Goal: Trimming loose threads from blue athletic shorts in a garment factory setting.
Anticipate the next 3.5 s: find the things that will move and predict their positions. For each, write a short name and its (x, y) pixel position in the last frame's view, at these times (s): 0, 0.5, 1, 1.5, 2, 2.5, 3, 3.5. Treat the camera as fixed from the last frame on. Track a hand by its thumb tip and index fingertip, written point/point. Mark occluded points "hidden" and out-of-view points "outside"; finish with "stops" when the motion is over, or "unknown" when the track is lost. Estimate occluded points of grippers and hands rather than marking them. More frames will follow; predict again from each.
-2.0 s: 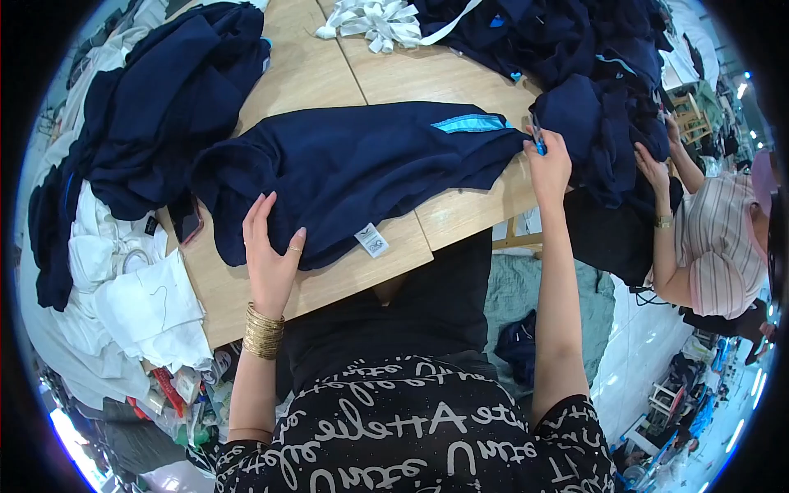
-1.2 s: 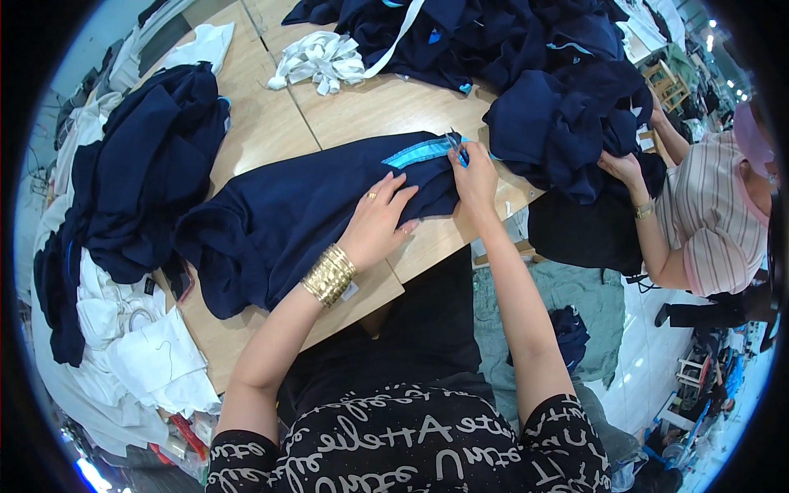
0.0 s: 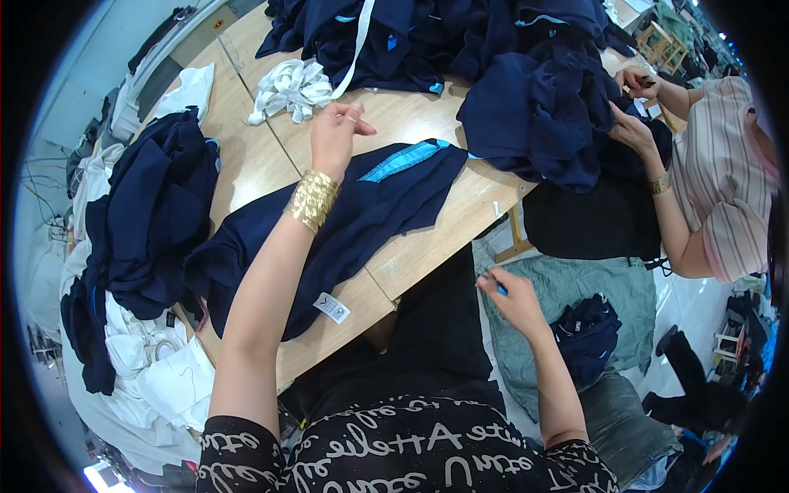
navy shorts with light blue stripes: (327, 234) (335, 237) (318, 227) (292, 240) (279, 260) (278, 261) (274, 260) (266, 266)
blue-handled thread snips: (496, 283) (504, 281) (531, 265) (511, 274) (448, 242) (382, 175) (370, 274) (376, 294)
left hand: (357, 104)/(359, 114) (390, 140)/(386, 140) (465, 223)/(460, 228) (348, 169)/(343, 162) (246, 299)/(249, 292) (266, 312)/(262, 304) (278, 285)/(278, 273) (308, 253)/(313, 254)
right hand: (479, 284)/(487, 284) (488, 280)/(494, 280) (513, 258)/(506, 265) (492, 261)/(486, 265) (428, 242)/(428, 238) (356, 191)/(363, 184) (362, 269)/(348, 257) (364, 274)/(362, 272)

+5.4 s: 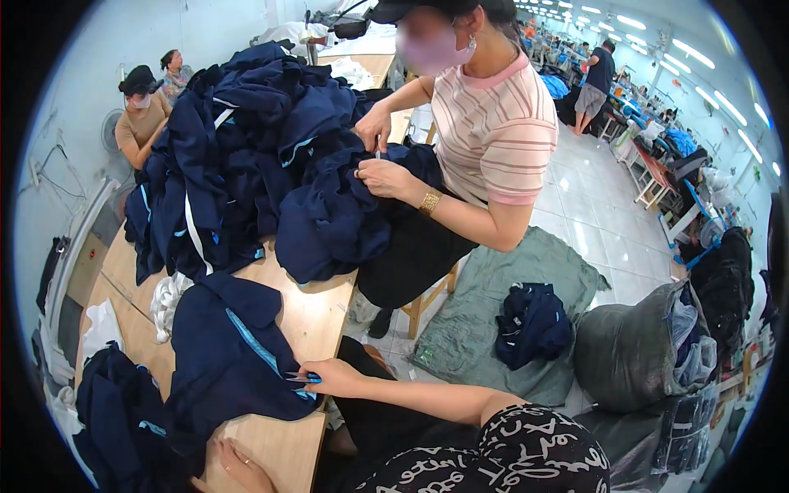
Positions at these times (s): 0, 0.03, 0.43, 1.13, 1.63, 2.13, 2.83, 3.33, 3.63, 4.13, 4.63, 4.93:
blue-handled thread snips: (304, 378) (303, 380) (310, 371) (311, 372) (313, 372) (315, 373) (322, 373) (314, 397) (308, 406) (315, 360) (308, 305) (303, 299)
left hand: (232, 452)/(215, 441) (234, 452)/(218, 441) (238, 452)/(225, 439) (239, 450)/(228, 438) (243, 441)/(234, 432) (245, 443)/(238, 434) (285, 447)/(278, 437) (307, 422)/(313, 409) (302, 420)/(312, 407) (305, 397)/(281, 385) (286, 354)/(279, 351) (279, 345)/(273, 341)
right hand: (307, 388)/(304, 376) (308, 388)/(304, 376) (309, 385)/(307, 377) (305, 380)/(308, 376) (307, 381)/(309, 374) (308, 377)/(308, 374) (313, 382)/(313, 376) (307, 406)/(299, 392) (308, 409)/(299, 396) (293, 368)/(292, 363) (295, 321)/(304, 325) (290, 318)/(299, 321)

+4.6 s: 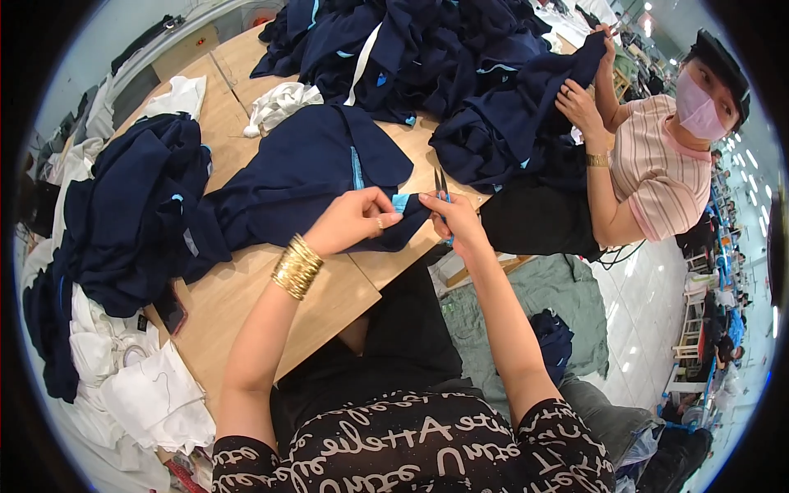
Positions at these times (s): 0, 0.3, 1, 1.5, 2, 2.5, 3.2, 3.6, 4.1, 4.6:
navy shorts with light blue stripes: (308, 185) (310, 177) (304, 203) (293, 222) (296, 235) (299, 221) (306, 208) (297, 251) (305, 259) (313, 245)
blue-handled thread snips: (443, 191) (447, 182) (428, 222) (452, 241) (416, 300) (439, 211) (436, 213) (432, 262) (403, 170) (413, 169)
left hand: (396, 218)/(386, 211) (393, 205)/(383, 198) (307, 276)/(296, 272) (237, 285)/(231, 267) (245, 315)/(239, 296) (254, 264)/(262, 270) (254, 266)/(259, 276) (279, 343)/(280, 351) (315, 297)/(319, 291) (337, 253)/(341, 248)
right hand: (421, 196)/(423, 205) (422, 189)/(425, 198) (407, 229)/(409, 232) (426, 261)/(426, 255) (405, 310)/(403, 301) (424, 213)/(423, 216) (416, 218)/(420, 219) (420, 272)/(421, 271) (409, 179)/(409, 162) (380, 189)/(390, 167)

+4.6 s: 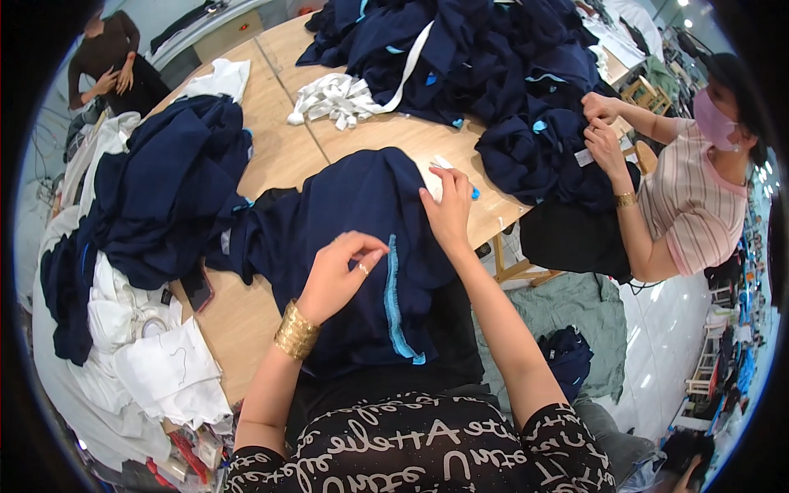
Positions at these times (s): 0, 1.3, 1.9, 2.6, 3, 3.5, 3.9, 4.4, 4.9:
navy shorts with light blue stripes: (351, 244) (320, 199) (353, 263) (333, 261) (325, 261) stops
blue-handled thread snips: (457, 177) (425, 180) (477, 261) (391, 195) (371, 297) (395, 307) (398, 316) (403, 327) (401, 336)
left hand: (376, 255)/(380, 250) (202, 207)/(227, 192) (295, 307)/(286, 269) (336, 316)/(292, 256) (336, 322)/(284, 258) (329, 322)/(311, 317) (333, 338)/(314, 332) (334, 343)/(318, 342) (339, 352)/(318, 344)
right hand: (422, 194)/(435, 172) (405, 191)/(410, 170) (457, 264)/(454, 252) (366, 200)/(354, 189) (346, 316)/(343, 307) (355, 323)/(353, 313) (351, 336)/(353, 323) (353, 345)/(354, 333) (359, 354)/(354, 340)

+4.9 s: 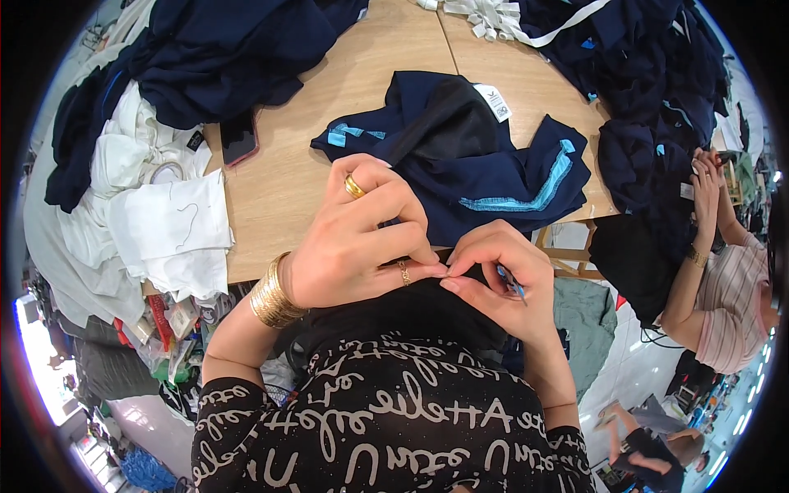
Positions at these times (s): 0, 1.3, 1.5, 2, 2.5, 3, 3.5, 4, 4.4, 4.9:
navy shorts with light blue stripes: (451, 158) (459, 164) (461, 162) (466, 163) (462, 164) (457, 159) (454, 160) (458, 161) stops
blue-handled thread snips: (510, 282) (478, 210) (497, 202) (544, 193) (533, 186) (475, 213) (474, 207) (507, 195) (506, 196) (500, 208)
left hand: (425, 271)/(410, 253) (432, 195)/(442, 177) (430, 192)/(436, 176) (445, 184)/(442, 175) (439, 171)/(442, 171) (445, 175)/(448, 177) (450, 177)/(451, 179) (448, 172)/(450, 174) (440, 166)/(448, 159) (464, 195)/(461, 185)
right hand: (447, 282)/(457, 265) (470, 205)/(476, 187) (478, 196)/(486, 189) (511, 193)/(518, 190) (502, 187)/(508, 184) (465, 190)/(469, 180) (471, 195)/(473, 183) (478, 184)/(485, 180) (481, 183)/(487, 179) (483, 194)/(493, 188)

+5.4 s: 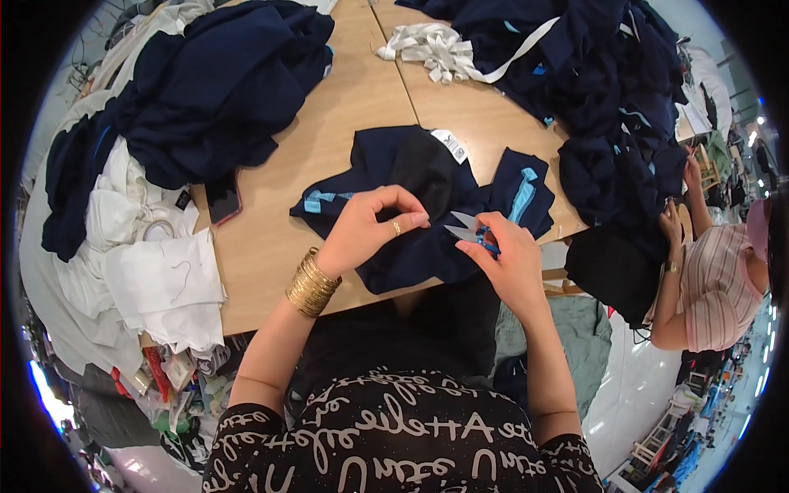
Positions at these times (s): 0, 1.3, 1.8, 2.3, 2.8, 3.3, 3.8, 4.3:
navy shorts with light blue stripes: (422, 208) (410, 214) (414, 214) (415, 214) (412, 216) (420, 225) (420, 221) (414, 218)
blue-handled thread snips: (475, 232) (420, 238) (419, 238) (415, 237) (469, 240) (515, 244) (480, 262) (454, 228)
left hand: (421, 220)/(420, 217) (387, 218)/(387, 216) (386, 222)/(385, 218) (374, 224)/(372, 224) (389, 245)/(394, 223) (411, 252)/(414, 238) (414, 242)/(418, 231) (406, 235)/(407, 210)
right hand: (462, 244)/(481, 226) (419, 246)/(439, 237) (417, 246)/(437, 238) (415, 247)/(439, 235) (439, 245)/(449, 241) (478, 255)/(484, 252) (448, 247)/(452, 234) (435, 231)/(444, 223)

